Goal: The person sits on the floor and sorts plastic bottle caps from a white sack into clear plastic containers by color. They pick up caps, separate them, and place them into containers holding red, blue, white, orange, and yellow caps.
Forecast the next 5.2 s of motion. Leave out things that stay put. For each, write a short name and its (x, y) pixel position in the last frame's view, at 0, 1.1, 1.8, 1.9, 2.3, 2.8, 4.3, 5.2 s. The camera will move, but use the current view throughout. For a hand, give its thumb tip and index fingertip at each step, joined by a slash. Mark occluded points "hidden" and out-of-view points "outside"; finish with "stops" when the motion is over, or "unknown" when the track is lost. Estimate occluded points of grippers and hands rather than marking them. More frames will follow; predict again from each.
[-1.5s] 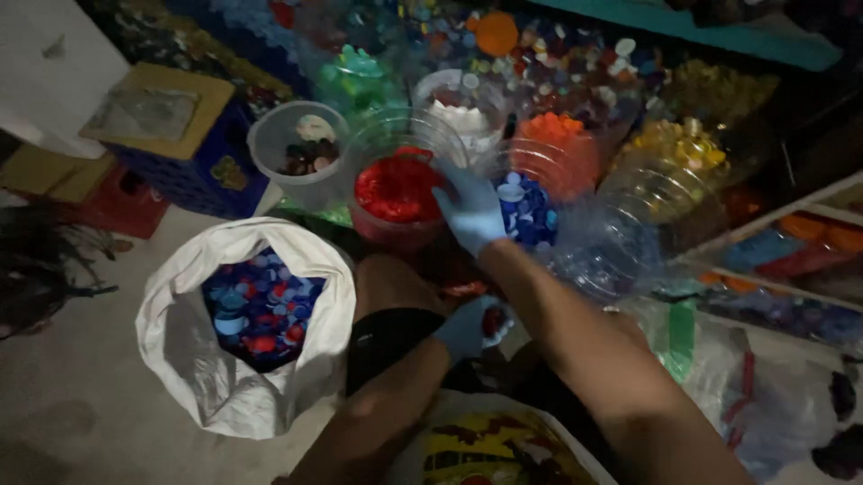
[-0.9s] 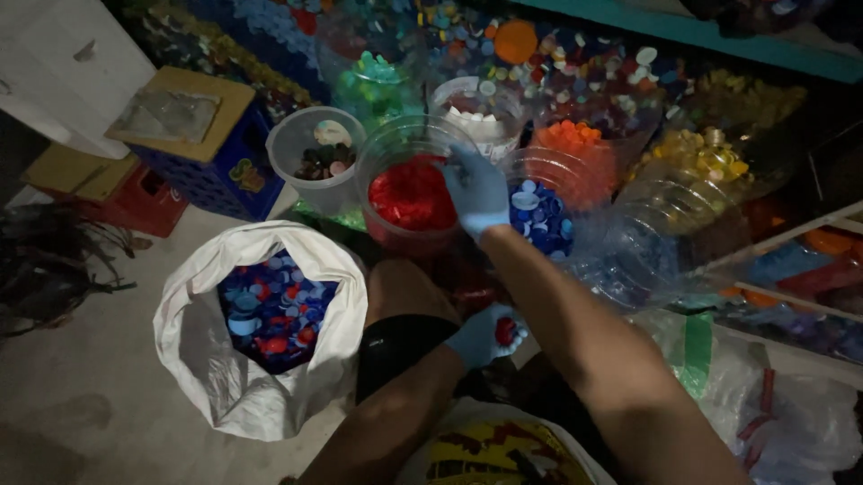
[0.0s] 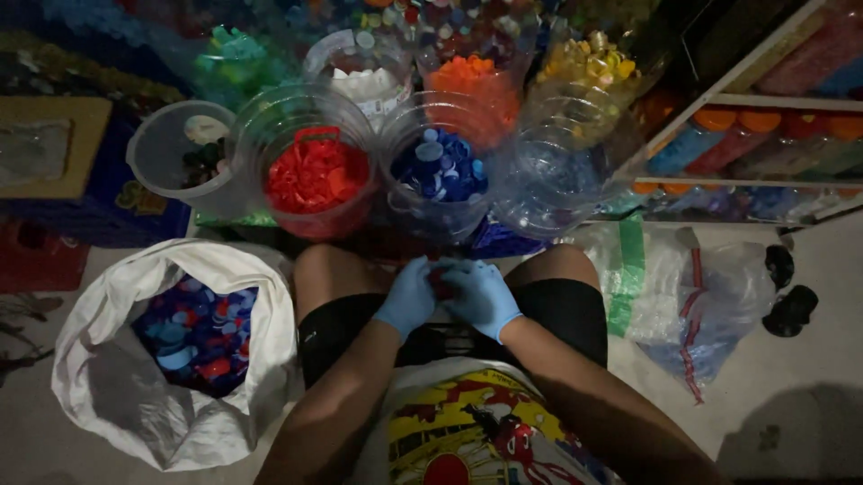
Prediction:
red bottle cap: hidden (442, 286) (325, 167) (315, 153) hidden hidden hidden hidden
left hand: (439, 249)/(446, 253) (432, 251)/(439, 257) (456, 296)/(451, 266) (455, 296)/(448, 269) (457, 298)/(456, 272) (435, 251)/(450, 257) (441, 250)/(453, 256) (442, 253)/(457, 263)
right hand: (443, 304)/(440, 277) (447, 296)/(441, 279) (314, 176)/(311, 150) (304, 162)/(305, 138) (340, 169)/(347, 159) (466, 289)/(463, 270) (422, 272)/(423, 245) (303, 157)/(313, 132)

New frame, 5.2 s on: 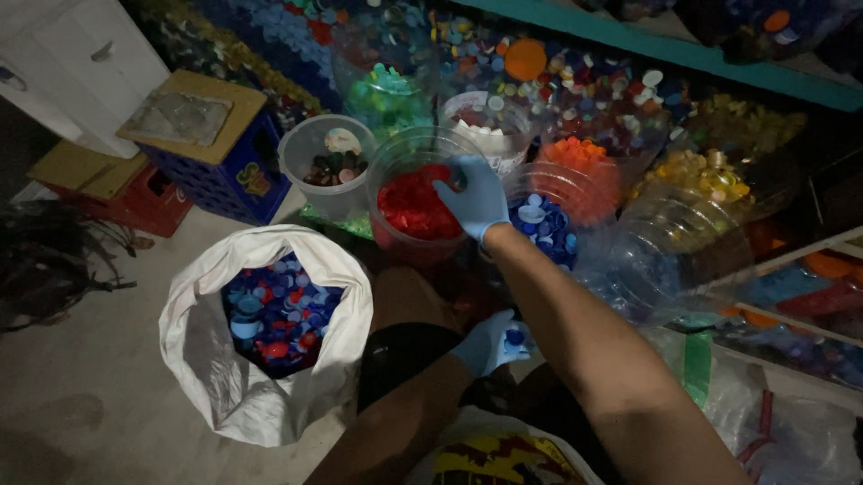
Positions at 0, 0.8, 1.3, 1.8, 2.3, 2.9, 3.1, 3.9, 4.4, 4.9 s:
handful of red and blue bottle caps: (514, 337) (515, 331) (527, 329) (528, 318) (575, 200) hidden hidden hidden hidden hidden
right hand: (435, 184)/(447, 166) (537, 347)/(538, 326) (517, 340)/(523, 314) (532, 327)/(540, 309) (565, 211)/(579, 191) (560, 209)/(580, 188) (572, 233)/(586, 214) (507, 338)/(507, 321) (523, 318)/(526, 308) (552, 205)/(560, 198)

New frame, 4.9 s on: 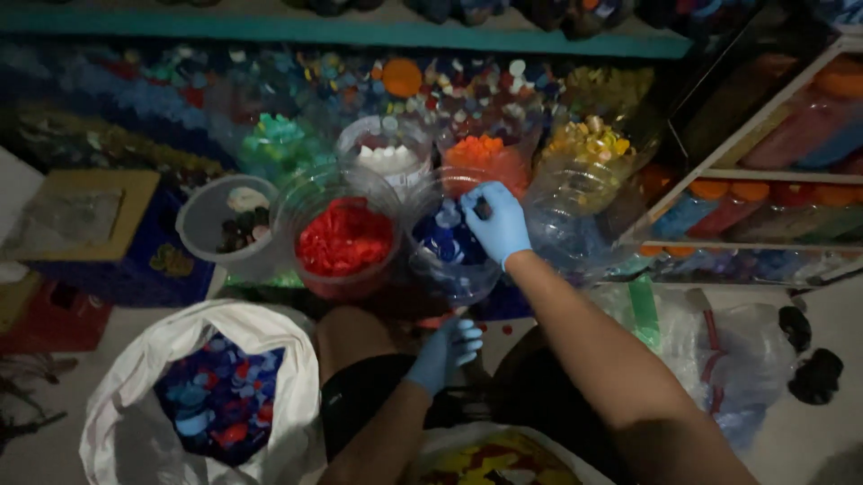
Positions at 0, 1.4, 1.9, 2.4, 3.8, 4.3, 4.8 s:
left hand: (458, 317)/(469, 326) (396, 307)/(407, 298) (215, 410)/(213, 406) (231, 400)/(229, 403) (243, 387)/(221, 381) (245, 392)/(214, 383) (279, 390)/(277, 384)
right hand: (466, 210)/(471, 202) (467, 406)/(444, 398) unknown

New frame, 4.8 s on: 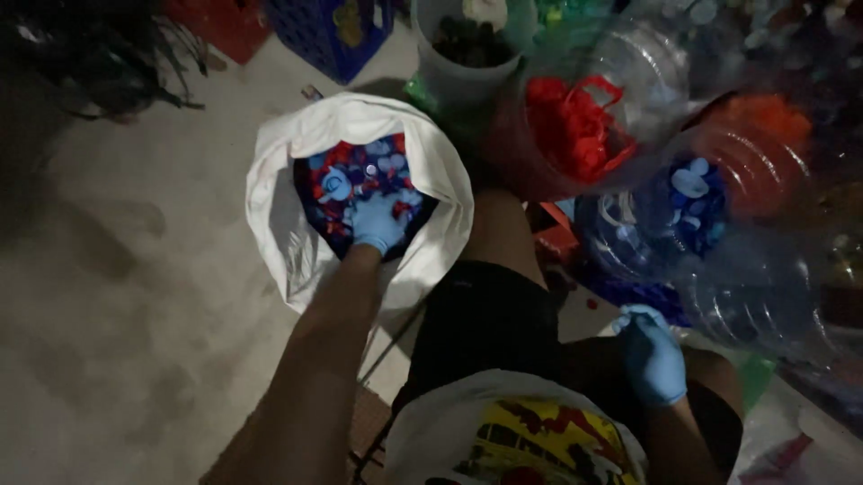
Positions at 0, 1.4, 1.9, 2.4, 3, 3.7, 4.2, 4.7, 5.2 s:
handful of mixed blue and red bottle caps: hidden hidden hidden hidden hidden hidden (364, 175) (543, 220) (620, 292)
left hand: (404, 211)/(404, 204) (351, 178)/(326, 154) (346, 168)/(336, 147) (372, 195)/(338, 145) (384, 189)/(352, 161) (372, 196)/(366, 184) (357, 157)/(365, 155) (549, 176)/(538, 195) (628, 278)/(641, 288)
right hand: (639, 327)/(628, 318) (610, 315)/(595, 314) (632, 338)/(639, 326) (608, 331)/(604, 326) (612, 319)/(598, 317) (621, 311)/(606, 309) (638, 314)/(620, 306) (643, 326)/(649, 308) (630, 328)/(649, 312)

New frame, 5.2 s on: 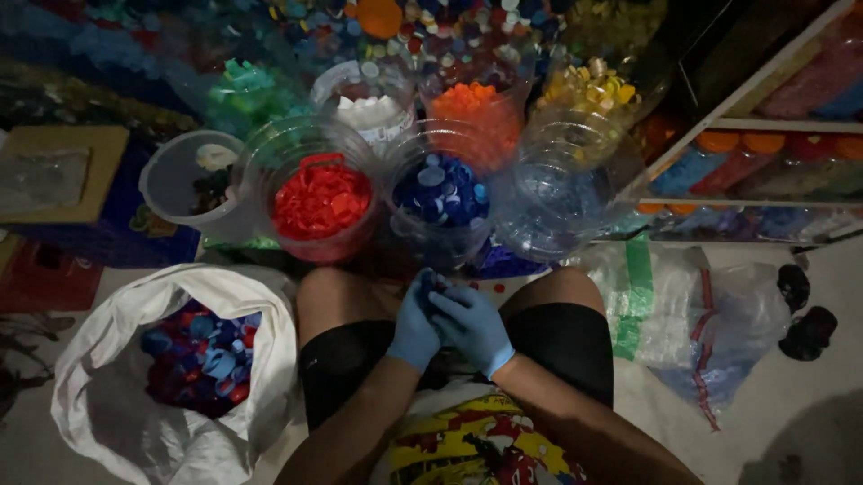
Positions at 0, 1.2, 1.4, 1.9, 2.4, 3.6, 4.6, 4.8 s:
left hand: (432, 272)/(444, 273) (408, 261)/(430, 267) (411, 262)/(430, 266) (417, 264)/(431, 263) (416, 272)/(426, 271) (410, 265)/(417, 260) (419, 259)/(429, 259) (420, 258)/(432, 259)
right hand: (435, 314)/(429, 295) (431, 311)/(435, 291) (415, 303)/(421, 271) (409, 302)/(411, 275) (438, 216)/(438, 185) (449, 168)/(455, 137) (429, 304)/(450, 294) (434, 306)/(448, 291)

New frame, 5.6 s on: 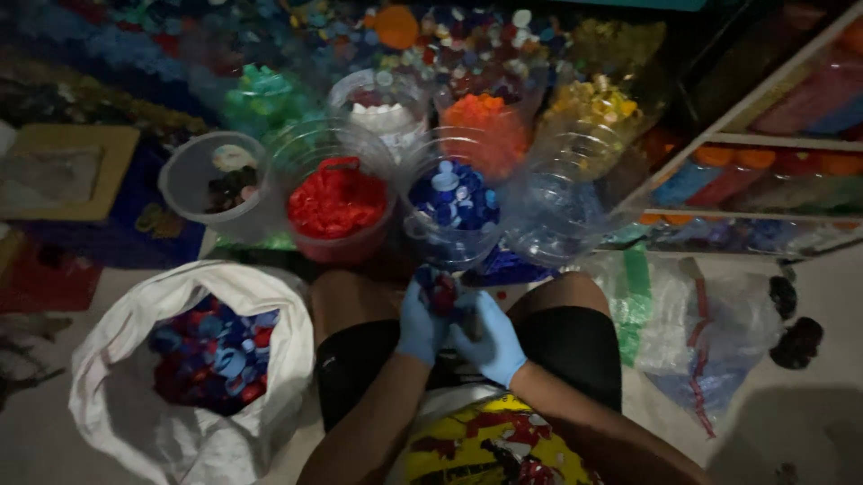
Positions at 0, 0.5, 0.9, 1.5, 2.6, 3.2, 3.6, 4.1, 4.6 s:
dark blue bottle cap: hidden (490, 220) (473, 186) hidden hidden hidden hidden hidden hidden
left hand: (424, 267)/(436, 269) (418, 270)/(426, 267) (413, 274)/(421, 272) (398, 278)/(410, 277) (437, 269)/(448, 276) (427, 271)/(432, 277) (426, 273)/(438, 271) (414, 285)/(429, 273) (444, 308)/(429, 278)
right hand: (449, 325)/(454, 302) (481, 232)/(488, 210) (466, 196)/(469, 172) (464, 183)/(472, 157) (458, 319)/(456, 298) (462, 316)/(460, 306) (436, 297)/(432, 284) (330, 193)/(328, 181) (306, 171)/(313, 170)

